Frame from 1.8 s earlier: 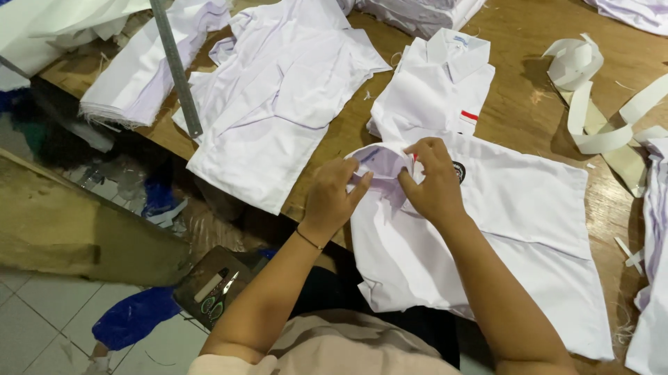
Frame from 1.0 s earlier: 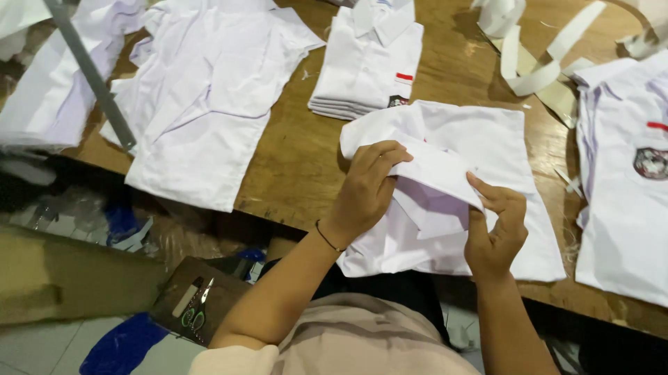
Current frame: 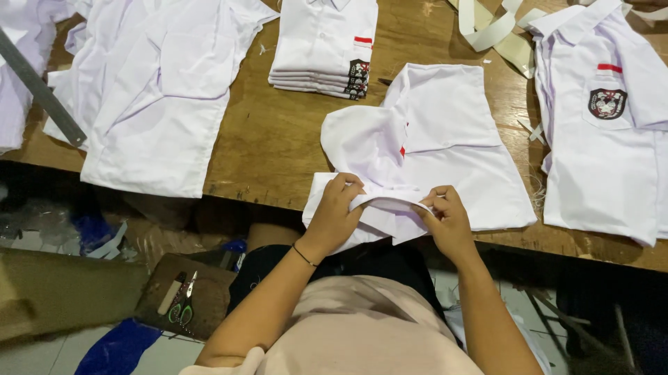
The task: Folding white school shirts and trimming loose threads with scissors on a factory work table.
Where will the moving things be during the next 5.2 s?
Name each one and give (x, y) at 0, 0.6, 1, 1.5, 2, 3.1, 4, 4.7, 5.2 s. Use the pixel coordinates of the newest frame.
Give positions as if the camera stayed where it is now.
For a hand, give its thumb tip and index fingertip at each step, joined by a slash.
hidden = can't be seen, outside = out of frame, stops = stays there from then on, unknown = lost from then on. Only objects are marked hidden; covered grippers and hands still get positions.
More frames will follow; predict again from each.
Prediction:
red-handled scissors: (385, 81) (385, 81) (385, 81) (385, 81) (385, 81) (385, 81) (398, 42) (415, 67) (419, 133)
left hand: (367, 202)/(364, 201) (340, 220)/(363, 212) (344, 223)/(367, 217) (344, 222)/(364, 217) (400, 210)/(401, 184) (402, 172)/(402, 170) (399, 166)/(397, 173) (400, 174)/(400, 172) (403, 177)/(402, 175)
right hand: (416, 207)/(417, 209) (409, 237)/(413, 218) (390, 216)/(392, 195) (417, 188)/(415, 192) (413, 189)/(415, 195) (413, 102)/(414, 94) (410, 64)/(410, 58) (419, 98)/(419, 81) (428, 150)/(426, 134)

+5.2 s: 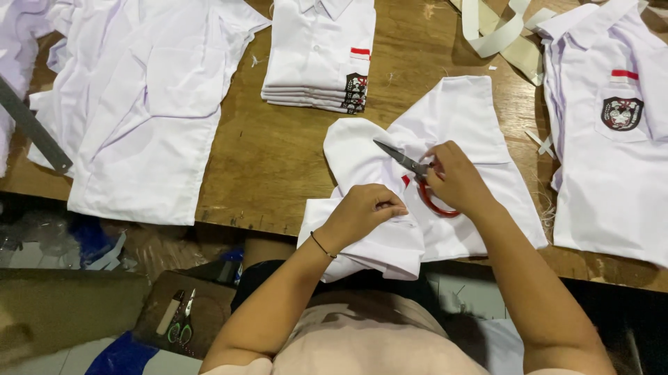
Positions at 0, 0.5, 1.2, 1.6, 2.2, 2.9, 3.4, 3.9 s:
red-handled scissors: (421, 173) (437, 179) (479, 250) (459, 244) (452, 244) (464, 195) (429, 111) (393, 82)
left hand: (404, 211)/(403, 208) (412, 208)/(410, 204) (411, 212)/(411, 212) (414, 215)/(412, 216) (413, 209)/(409, 208) (317, 154)/(311, 172) (309, 167)/(308, 172) (328, 223)/(337, 212)
right hand: (431, 173)/(428, 157) (451, 202)/(459, 187) (484, 285)/(492, 252) (464, 276)/(467, 234) (457, 274)/(463, 245) (460, 224)/(472, 198) (429, 125)/(439, 127) (394, 93)/(400, 88)

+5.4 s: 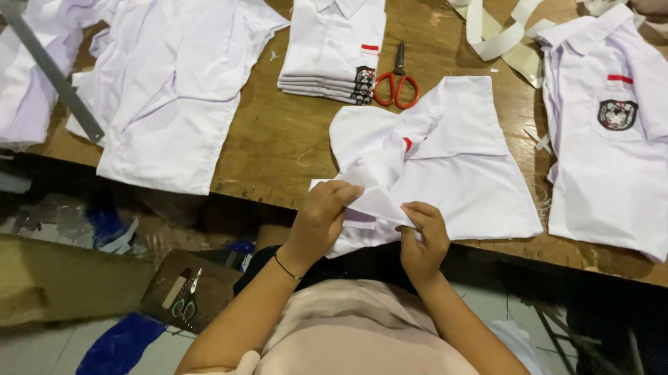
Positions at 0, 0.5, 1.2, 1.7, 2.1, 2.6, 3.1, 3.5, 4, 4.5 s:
white school shirt with badge: (428, 172) (414, 179) (413, 174) (414, 174) (417, 175) (419, 176) (421, 176) (421, 176) (422, 170) (424, 171)
left hand: (345, 202)/(364, 191) (313, 204)/(332, 185) (314, 205)/(311, 202) (322, 204)/(307, 197) (305, 204)/(317, 186) (319, 196)/(315, 171) (322, 199)/(309, 186) (306, 186)/(314, 175) (394, 192)/(399, 182) (360, 195)/(371, 190)
right hand: (403, 215)/(402, 211) (352, 210)/(355, 211) (376, 201)/(379, 197) (371, 196)/(393, 196) (383, 196)/(389, 197) (396, 193)/(404, 198) (404, 191)/(413, 195) (404, 202)/(413, 204) (395, 198)/(403, 182) (407, 194)/(402, 188)

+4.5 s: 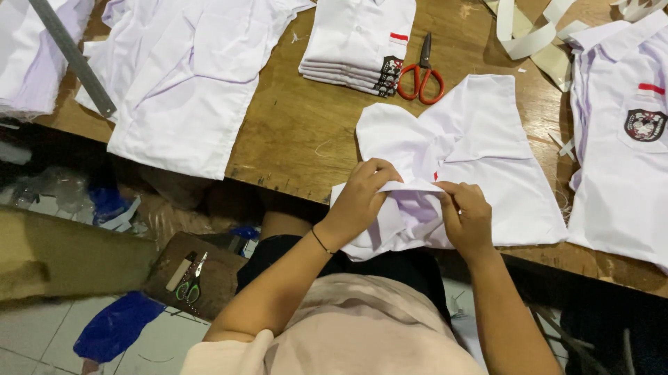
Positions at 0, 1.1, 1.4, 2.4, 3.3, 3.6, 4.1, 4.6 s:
left hand: (389, 188)/(401, 184) (401, 208)/(402, 185) (386, 202)/(393, 188) (389, 194)/(392, 205) (373, 183)/(386, 180) (362, 185)/(363, 174) (349, 177)/(353, 174) (358, 180)/(366, 173)
right hand: (438, 189)/(433, 184) (406, 205)/(402, 191) (421, 195)/(410, 187) (431, 200)/(427, 206) (434, 189)/(434, 178) (429, 188)/(428, 181) (435, 179)/(433, 179) (418, 191)/(420, 173)

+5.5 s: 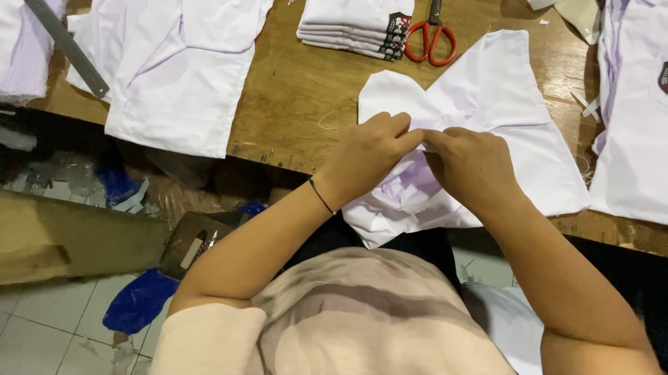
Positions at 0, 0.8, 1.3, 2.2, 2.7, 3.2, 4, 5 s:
white school shirt with badge: (464, 135) (466, 136) (484, 141) (427, 140) (462, 112) (453, 115) (422, 117) (437, 121)
left hand: (405, 138)/(408, 143) (354, 137)/(381, 124) (384, 134)/(373, 94) (302, 85)/(284, 82) outside (310, 209)/(317, 175) (298, 218)/(317, 220) (315, 166)/(322, 169)
right hand: (437, 150)/(424, 137) (464, 142)/(444, 139) (385, 106)/(370, 74) (542, 110)/(550, 116) (605, 112)/(617, 118) (377, 229)/(384, 198) (382, 221)/(375, 216) (380, 186)/(376, 194)

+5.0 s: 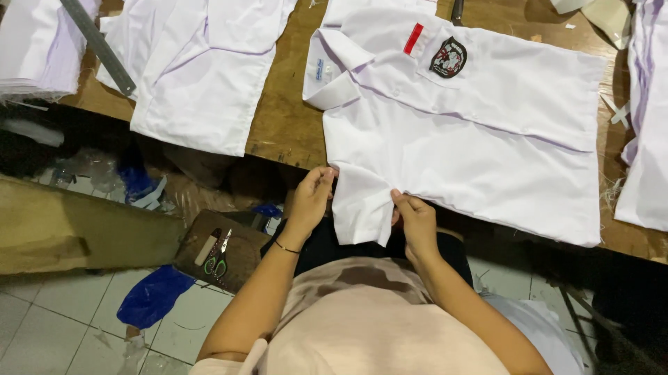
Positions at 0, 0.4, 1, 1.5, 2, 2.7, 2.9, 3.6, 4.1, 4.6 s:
left hand: (330, 170)/(337, 173) (338, 176)/(333, 176) (328, 178)/(324, 175) (365, 134)/(340, 129) (322, 139)/(320, 151) (353, 126)/(346, 131) (344, 130)/(340, 136) (342, 148)/(334, 132) (295, 119)/(290, 136) (345, 174)/(353, 157)
right hand: (394, 191)/(390, 199) (402, 200)/(396, 204) (405, 205)/(404, 199) (400, 217)/(398, 210) (399, 217)/(397, 207) (396, 217)/(393, 208) (396, 217)/(392, 207) (395, 216)/(391, 207) (395, 216)/(391, 207) (390, 224)/(388, 214)

